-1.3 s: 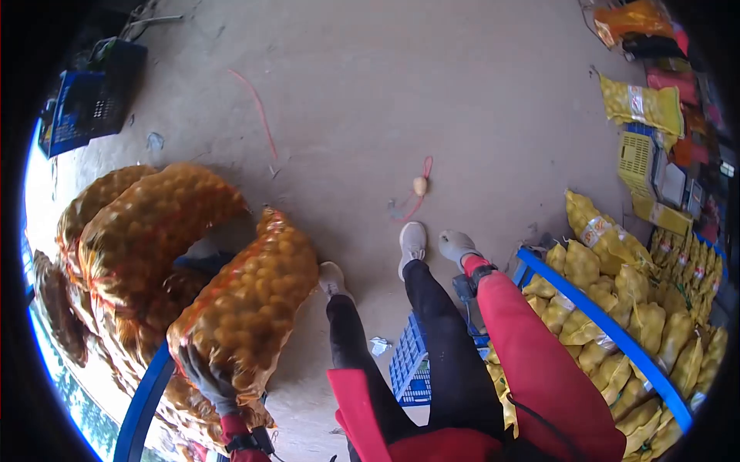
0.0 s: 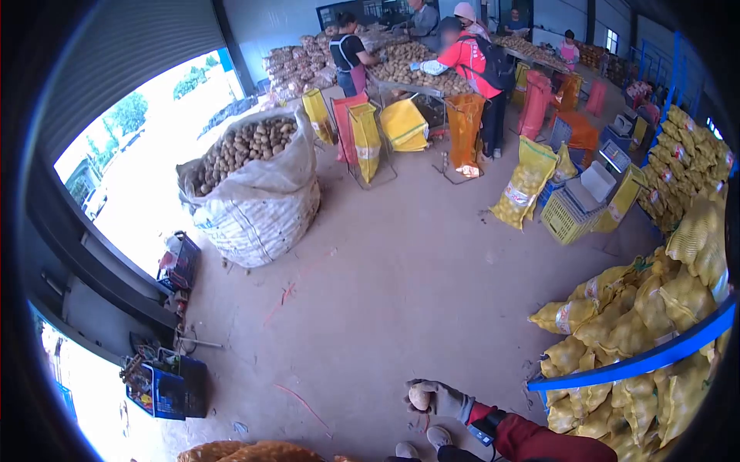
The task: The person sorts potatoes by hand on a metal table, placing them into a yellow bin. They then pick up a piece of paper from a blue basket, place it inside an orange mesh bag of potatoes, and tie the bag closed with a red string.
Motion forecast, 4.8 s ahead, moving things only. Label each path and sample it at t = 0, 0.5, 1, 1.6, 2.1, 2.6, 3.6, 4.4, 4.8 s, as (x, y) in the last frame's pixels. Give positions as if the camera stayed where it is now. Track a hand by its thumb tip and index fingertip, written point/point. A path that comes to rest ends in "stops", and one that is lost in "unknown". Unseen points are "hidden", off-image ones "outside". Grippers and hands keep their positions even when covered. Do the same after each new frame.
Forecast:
pale oval potato: (419, 397) hidden hidden hidden (442, 183) (429, 141) hidden hidden hidden

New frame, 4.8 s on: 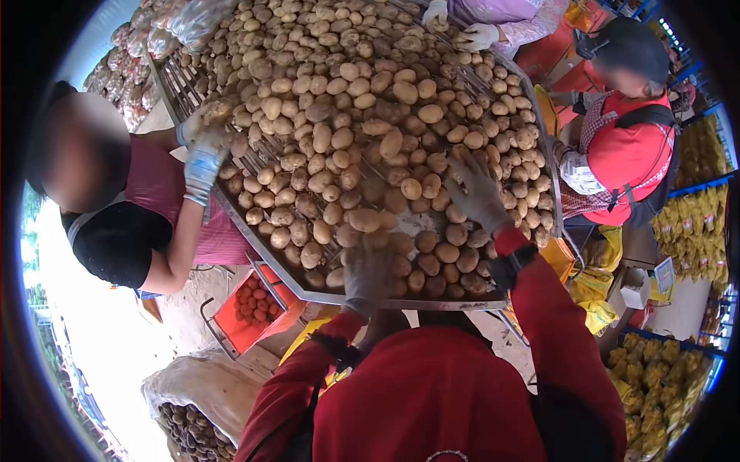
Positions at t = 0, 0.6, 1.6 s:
left hand: (390, 273)/(385, 244) (321, 249)/(306, 231) (321, 248)/(308, 230)
right hand: (452, 182)/(453, 160) (409, 254)/(400, 239) (388, 191)/(389, 184)

